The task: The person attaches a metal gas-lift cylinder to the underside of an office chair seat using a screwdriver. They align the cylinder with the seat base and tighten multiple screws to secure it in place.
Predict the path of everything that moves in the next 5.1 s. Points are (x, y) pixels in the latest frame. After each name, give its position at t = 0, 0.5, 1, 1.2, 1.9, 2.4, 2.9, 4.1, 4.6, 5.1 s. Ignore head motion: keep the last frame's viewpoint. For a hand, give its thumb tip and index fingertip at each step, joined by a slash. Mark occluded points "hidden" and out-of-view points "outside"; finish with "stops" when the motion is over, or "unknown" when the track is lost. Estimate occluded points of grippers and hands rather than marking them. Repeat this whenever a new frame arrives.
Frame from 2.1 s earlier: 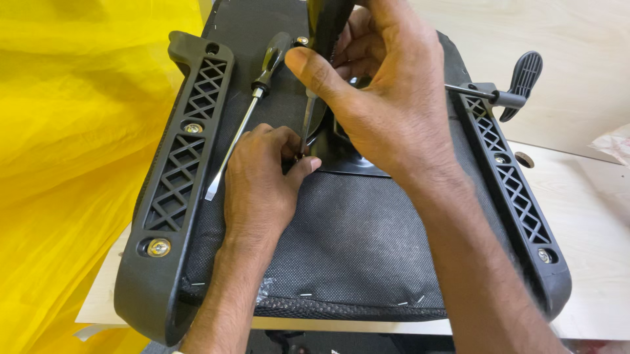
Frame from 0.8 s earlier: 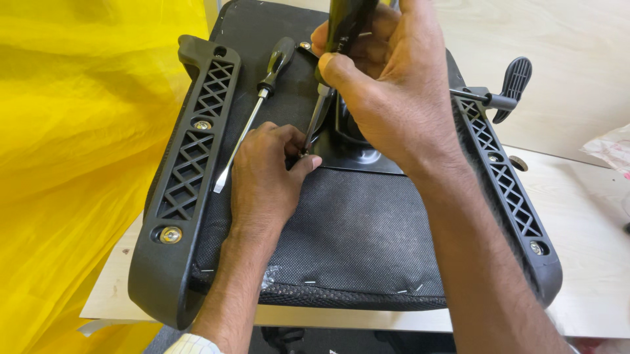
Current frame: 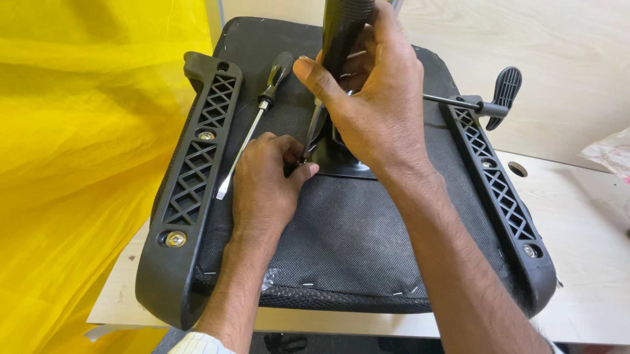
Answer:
large black-handled Phillips screwdriver: (329, 69) (331, 69) (322, 75) (335, 72) (329, 71) (329, 71) (329, 72) (317, 65) (315, 66) (336, 70)
right hand: (301, 68)/(340, 16) (326, 74)/(355, 3) (309, 81)/(334, 19) (306, 81)/(343, 46) (304, 80)/(334, 35) (309, 79)/(339, 23) (303, 83)/(332, 39) (312, 67)/(328, 17) (310, 81)/(323, 30) (315, 75)/(352, 1)

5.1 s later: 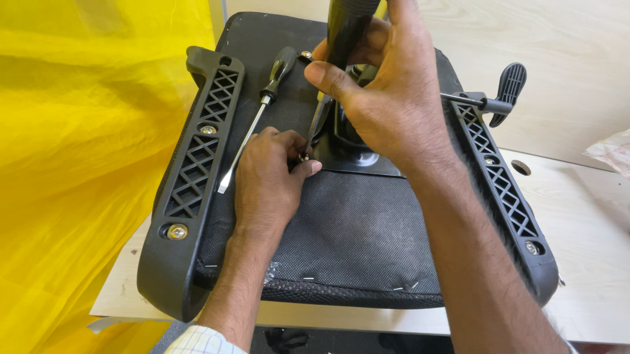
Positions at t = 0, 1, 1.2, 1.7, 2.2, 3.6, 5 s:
large black-handled Phillips screwdriver: (334, 62) (336, 58) (329, 55) (327, 69) (329, 70) (466, 102) (530, 321)
left hand: (318, 168)/(302, 157) (318, 166)/(303, 157) (317, 166)/(300, 154) (314, 166)/(300, 153) (315, 168)/(301, 155) (314, 144)/(302, 144) (534, 217)/(517, 197)
right hand: (312, 68)/outside (314, 71)/(351, 2) (324, 58)/outside (329, 45)/(346, 4) (327, 18)/outside (539, 5)/outside (507, 277)/(505, 280)

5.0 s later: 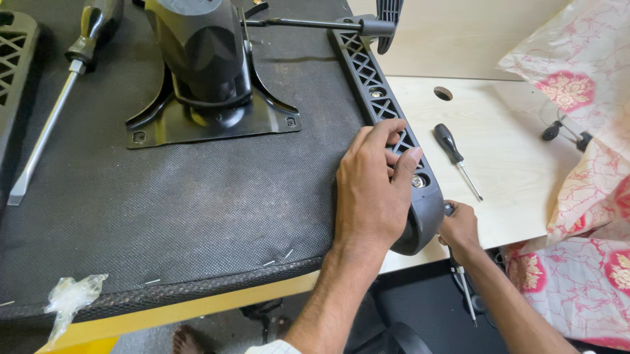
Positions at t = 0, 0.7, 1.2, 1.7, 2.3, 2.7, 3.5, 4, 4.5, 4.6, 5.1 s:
large black-handled Phillips screwdriver: (450, 246) (544, 58) outside outside outside outside outside outside outside outside outside
left hand: (417, 150)/(404, 130) (158, 77)/(164, 62) outside outside outside outside outside (252, 1)/outside outside outside outside
right hand: (429, 209)/(429, 212) (542, 29)/outside outside outside outside outside outside outside outside outside outside

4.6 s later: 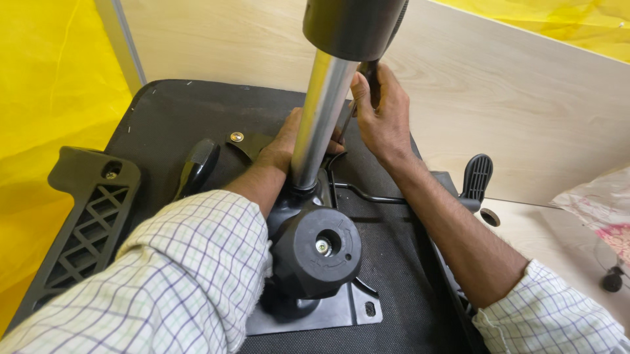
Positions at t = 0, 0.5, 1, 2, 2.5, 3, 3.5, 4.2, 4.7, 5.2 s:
large black-handled Phillips screwdriver: (367, 75) (373, 75) (370, 75) (383, 77) (367, 83) (365, 80) (368, 79) (368, 80) (371, 79) (375, 80)
left hand: (339, 135)/(341, 132) (347, 145)/(345, 133) (352, 138)/(349, 127) (350, 144)/(349, 137) (337, 153)/(347, 140) stops
right hand: (354, 77)/(356, 81) (368, 78)/(373, 60) (360, 76)/(361, 70) (368, 77)/(375, 73) (351, 93)/(367, 77) (352, 104)/(364, 83) (350, 109)/(368, 82) (348, 109)/(364, 91) (354, 110)/(372, 78) (354, 110)/(371, 85)

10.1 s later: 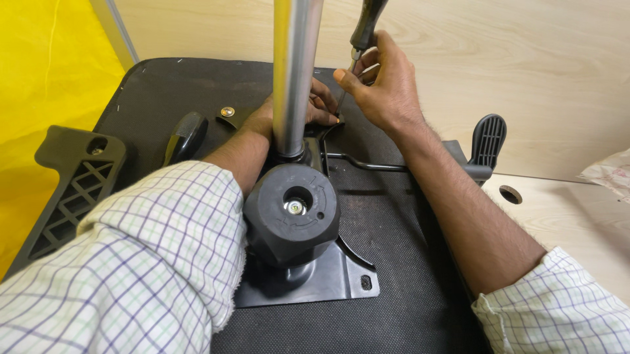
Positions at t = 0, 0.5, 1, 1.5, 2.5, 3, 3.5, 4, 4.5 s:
right hand: (338, 72)/(359, 49) (341, 73)/(350, 59) (343, 70)/(347, 65) (337, 73)/(346, 72) (346, 61)/(366, 32) (351, 65)/(374, 21) (348, 69)/(364, 29) (344, 69)/(360, 33) (343, 70)/(362, 33)

